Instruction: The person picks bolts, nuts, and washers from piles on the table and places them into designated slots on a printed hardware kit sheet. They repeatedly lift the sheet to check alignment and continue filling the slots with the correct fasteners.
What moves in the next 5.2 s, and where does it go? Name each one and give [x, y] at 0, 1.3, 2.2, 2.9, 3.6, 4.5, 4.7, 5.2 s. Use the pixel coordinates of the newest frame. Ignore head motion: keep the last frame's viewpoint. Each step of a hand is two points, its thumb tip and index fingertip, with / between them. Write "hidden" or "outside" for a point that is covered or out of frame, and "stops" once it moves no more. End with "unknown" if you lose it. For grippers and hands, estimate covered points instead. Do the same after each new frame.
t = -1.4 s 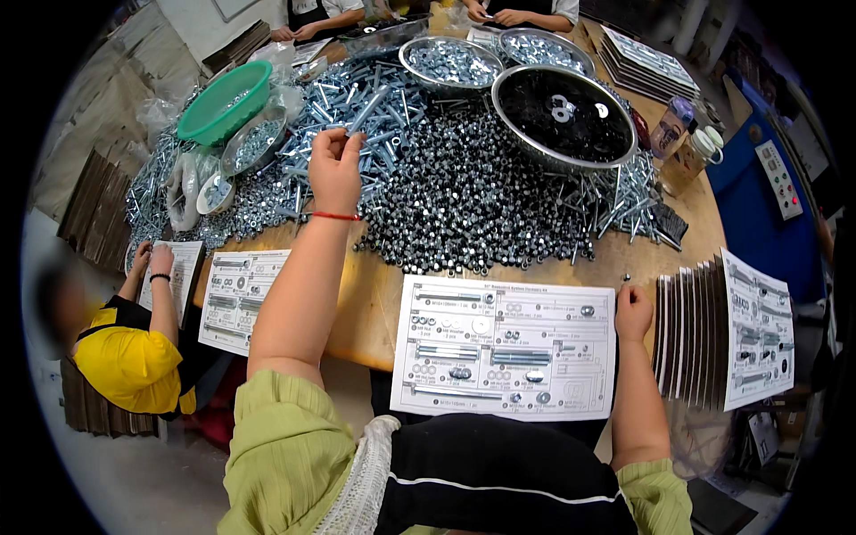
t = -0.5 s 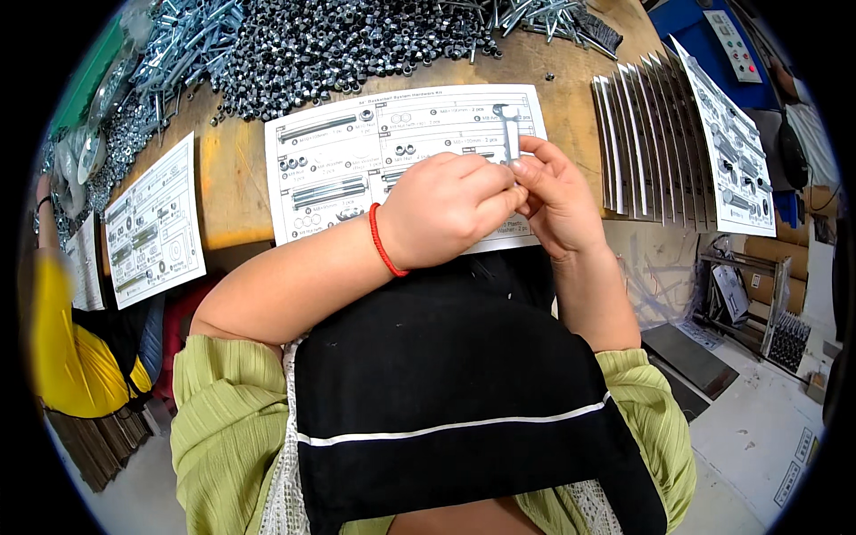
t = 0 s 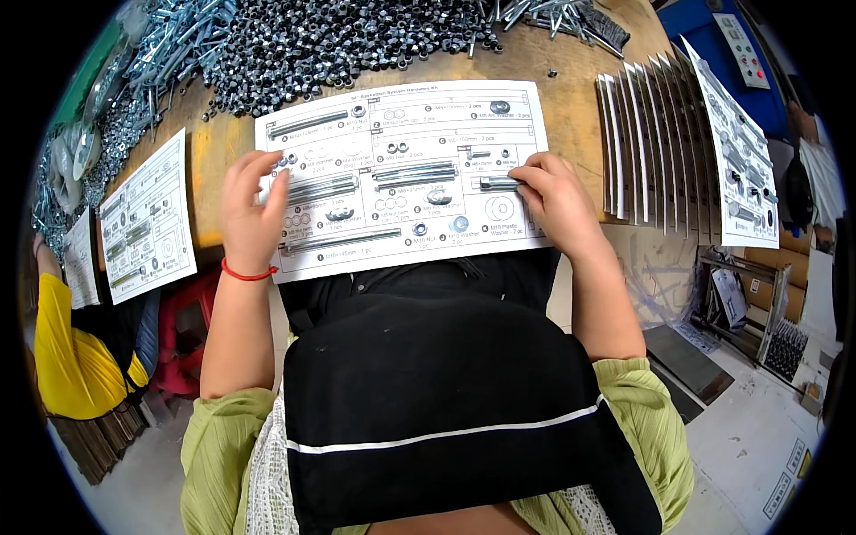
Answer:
black plastic washer: hidden outside hidden [427, 202] [505, 217] stops
left hand: [282, 176]/[277, 158] [249, 195]/[247, 187] [233, 171]/[238, 161] [407, 191]/[400, 200] [342, 181]/[339, 176] [282, 195]/[268, 174] [284, 194]/[262, 164] [400, 79]/[388, 65]
right hand: [526, 191]/[519, 175] outside outside [428, 223]/[426, 187] [497, 228]/[516, 211] [567, 208]/[566, 188] [578, 190]/[580, 171] [419, 68]/[420, 52]

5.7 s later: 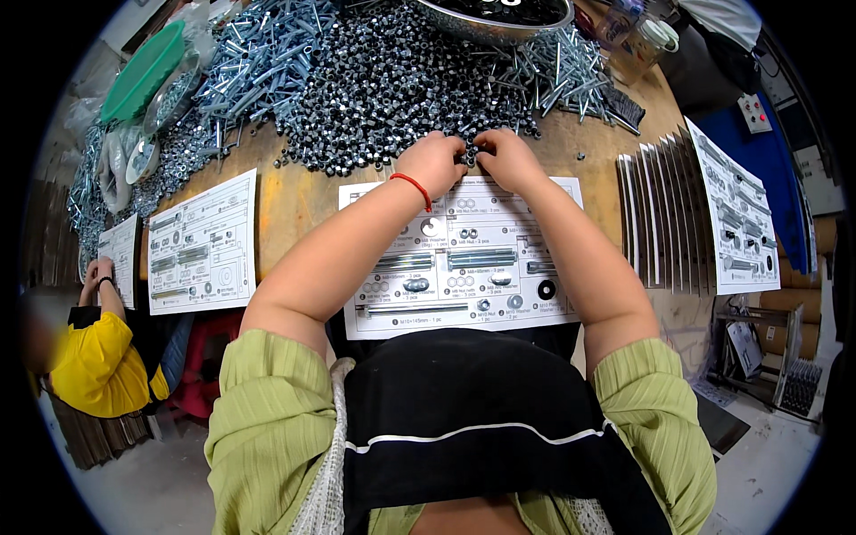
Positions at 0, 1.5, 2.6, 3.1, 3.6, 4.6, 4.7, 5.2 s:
bunch of black-capped nuts: hidden hidden [479, 149] [453, 281] [458, 281] stops
bunch of black-capped nuts: hidden hidden [468, 157] [438, 167] [381, 288] stops
left hand: [461, 168]/[459, 153] [443, 172]/[438, 162] [467, 163]/[467, 157] [435, 169]/[436, 159] [379, 294]/[382, 283] [458, 198]/[454, 191] [456, 206]/[452, 200] [445, 220]/[435, 201]
right hand: [479, 157]/[478, 146] [479, 164]/[474, 155] [484, 151]/[480, 142] [462, 287]/[456, 278] [468, 283]/[463, 273] [489, 200]/[487, 192] [484, 209]/[483, 199] [500, 173]/[500, 160]

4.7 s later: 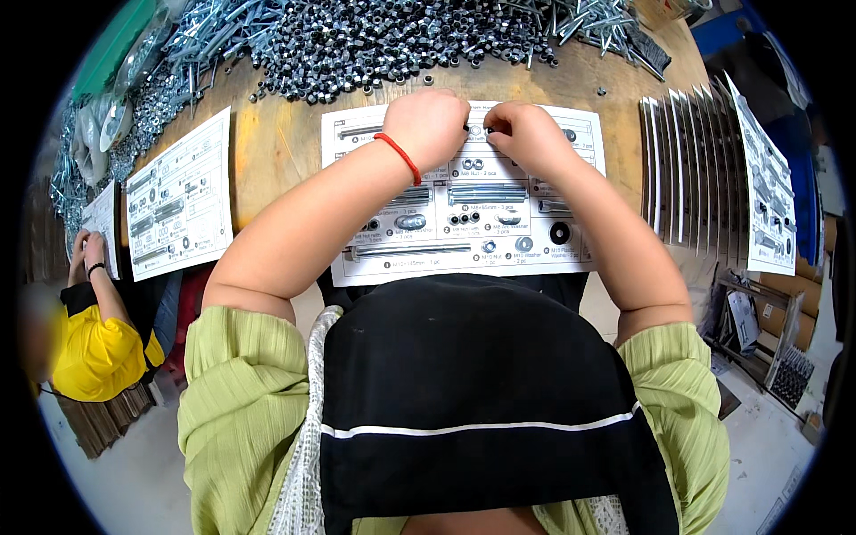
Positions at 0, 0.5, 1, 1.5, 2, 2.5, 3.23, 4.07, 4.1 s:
long thin silver bolt: hidden hidden hidden hidden hidden [509, 82] [497, 112] [505, 123] [504, 123]
long thin silver bolt: hidden hidden hidden hidden hidden [528, 76] [579, 98] [524, 120] [524, 120]
left hand: [458, 132]/[453, 126] [446, 146]/[434, 125] [402, 155]/[392, 139] [418, 139]/[410, 121] [428, 145]/[416, 128] [479, 105]/[486, 39] [473, 111]/[468, 109] [460, 117]/[460, 118] [459, 117]/[460, 118]
right hand: [491, 137]/[490, 126] [511, 98]/[511, 84] [576, 30]/[589, 18] [582, 45]/[589, 38] [562, 42]/[578, 51] [552, 108]/[547, 101] [570, 97]/[565, 93] [560, 129]/[557, 121] [560, 128]/[557, 121]

